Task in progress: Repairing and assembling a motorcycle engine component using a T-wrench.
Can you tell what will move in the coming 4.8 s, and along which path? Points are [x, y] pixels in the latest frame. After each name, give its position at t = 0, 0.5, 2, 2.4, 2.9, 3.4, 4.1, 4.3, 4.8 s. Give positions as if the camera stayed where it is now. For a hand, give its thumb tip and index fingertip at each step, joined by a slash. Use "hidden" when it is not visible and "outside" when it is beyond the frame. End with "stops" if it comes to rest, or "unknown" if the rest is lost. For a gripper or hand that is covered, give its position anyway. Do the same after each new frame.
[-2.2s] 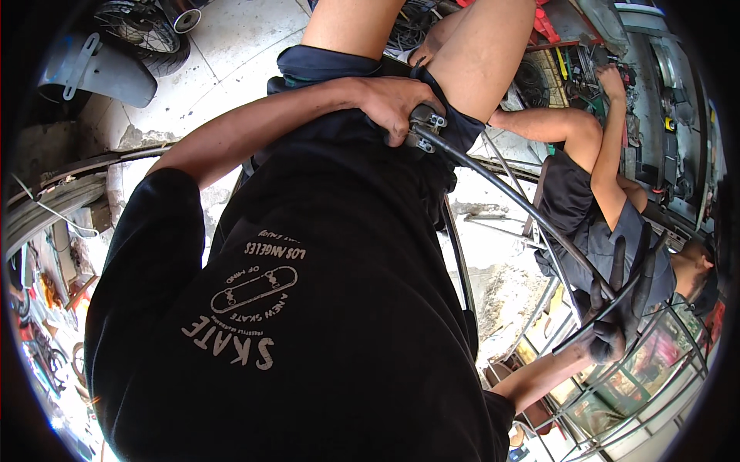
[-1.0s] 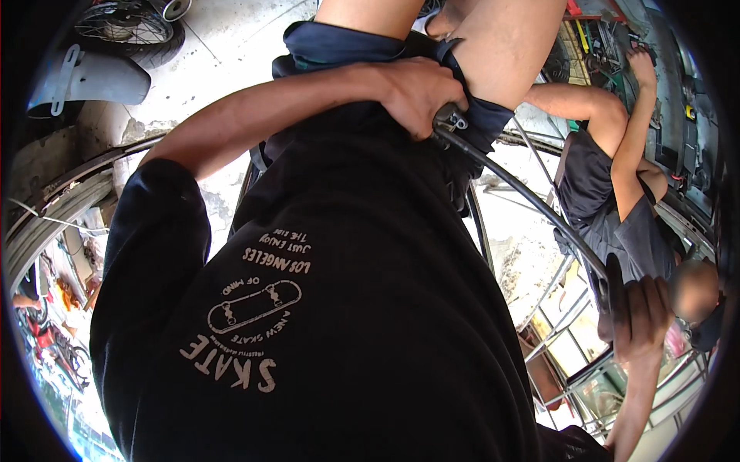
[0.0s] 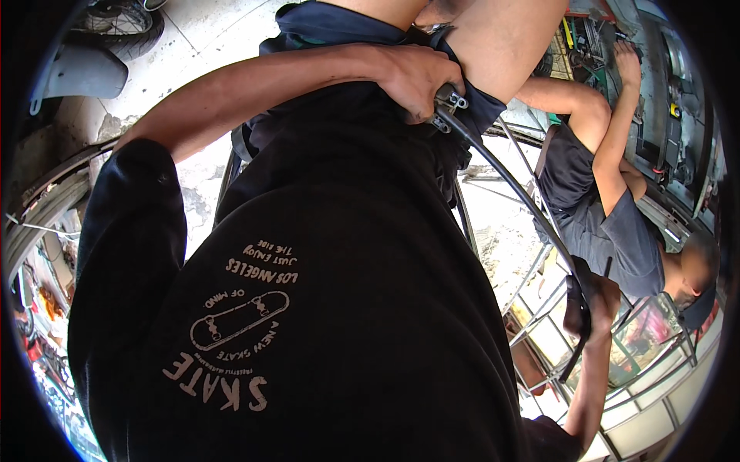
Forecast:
metal T-handle wrench: [534, 210] [550, 211] [540, 216] [569, 248] [553, 155] [549, 228] [568, 221] [585, 164] [527, 2]
small metal engine component: [445, 106] [446, 109] [446, 119] [452, 131] [425, 81] outside outside outside hidden
left hand: [407, 108]/[436, 102] [410, 121]/[450, 96] [419, 121]/[454, 98] [424, 133]/[456, 117] [408, 110]/[429, 89] outside outside outside outside
right hand: [576, 283]/[580, 268] [594, 292]/[600, 273] [595, 284]/[594, 272] [627, 313]/[632, 308] [620, 202]/[628, 197] [598, 254]/[601, 241] [624, 230]/[618, 235] [663, 209]/[658, 207] [596, 26]/[591, 15]

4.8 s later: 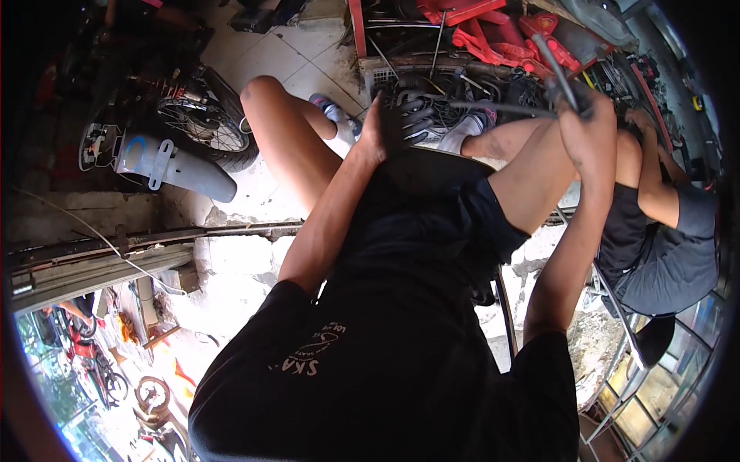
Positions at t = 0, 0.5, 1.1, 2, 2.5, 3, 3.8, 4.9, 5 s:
metal T-handle wrench: [509, 109] [470, 146] [459, 131] [394, 140] [380, 120] [383, 110] [441, 84] [440, 98] [417, 109]
left hand: [386, 90]/[422, 100] [338, 87]/[409, 75] [371, 86]/[423, 86] [359, 90]/[384, 113] [315, 75]/[383, 55] [325, 76]/[394, 58] [345, 79]/[422, 72] [350, 89]/[392, 86] [347, 87]/[391, 82]
right hand: [566, 97]/[562, 86] [483, 104]/[495, 99] [488, 71]/[464, 86] [421, 174]/[418, 173] [413, 171]/[407, 155] [418, 155]/[413, 136] [458, 117]/[455, 113] [448, 155]/[446, 145] [434, 166]/[430, 158]

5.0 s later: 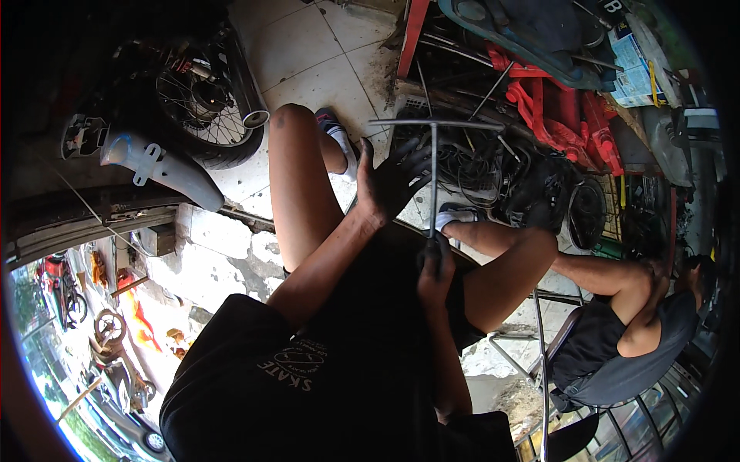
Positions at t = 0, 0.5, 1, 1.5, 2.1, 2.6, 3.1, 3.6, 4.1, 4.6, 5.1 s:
metal T-handle wrench: [435, 176] [392, 193] [548, 173] [393, 193] [445, 117] [427, 186] [427, 181] [423, 178] [447, 193] [416, 168] [418, 196]
left hand: [364, 137]/[417, 143] [387, 148]/[382, 177] [367, 141]/[415, 144] [376, 159]/[416, 167] [63, 115]/[123, 7] [120, 124]/[146, 73] [132, 130]/[149, 91] [165, 121]/[172, 100] [253, 64]/[279, 66] [411, 122]/[423, 123] [415, 134]/[430, 134]
right hand: [428, 246]/[428, 234] [412, 240]/[413, 229] [499, 242]/[481, 240] [408, 225]/[410, 223] [426, 151]/[426, 152] [450, 177]/[441, 178] [455, 177]/[446, 173] [463, 175]/[453, 166] [467, 178]/[460, 174] [420, 212]/[424, 203] [418, 213]/[411, 210]

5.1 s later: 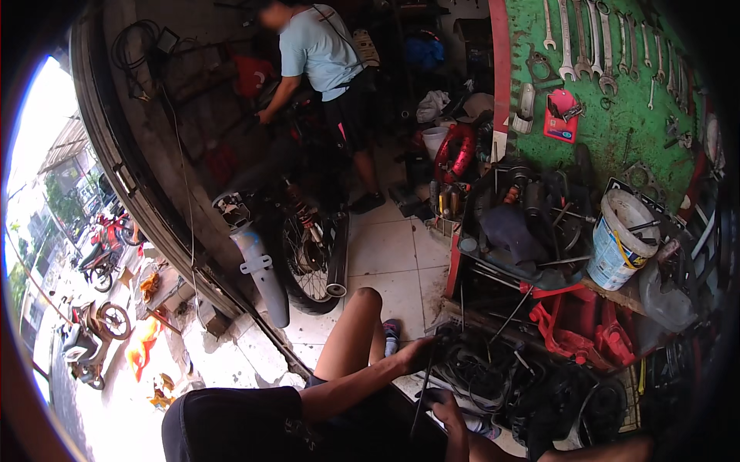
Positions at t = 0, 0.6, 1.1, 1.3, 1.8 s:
metal T-handle wrench: [424, 383] [428, 368] [420, 366] [421, 365] [428, 354]
left hand: [434, 336]/[446, 338] [427, 328]/[443, 331] [422, 315]/[448, 327] [426, 312]/[452, 323] [427, 297]/[466, 307]
right hand: [421, 398]/[417, 395] [423, 390]/[419, 387] [412, 396]/[412, 383] [407, 394]/[417, 377] [424, 389]/[424, 381]

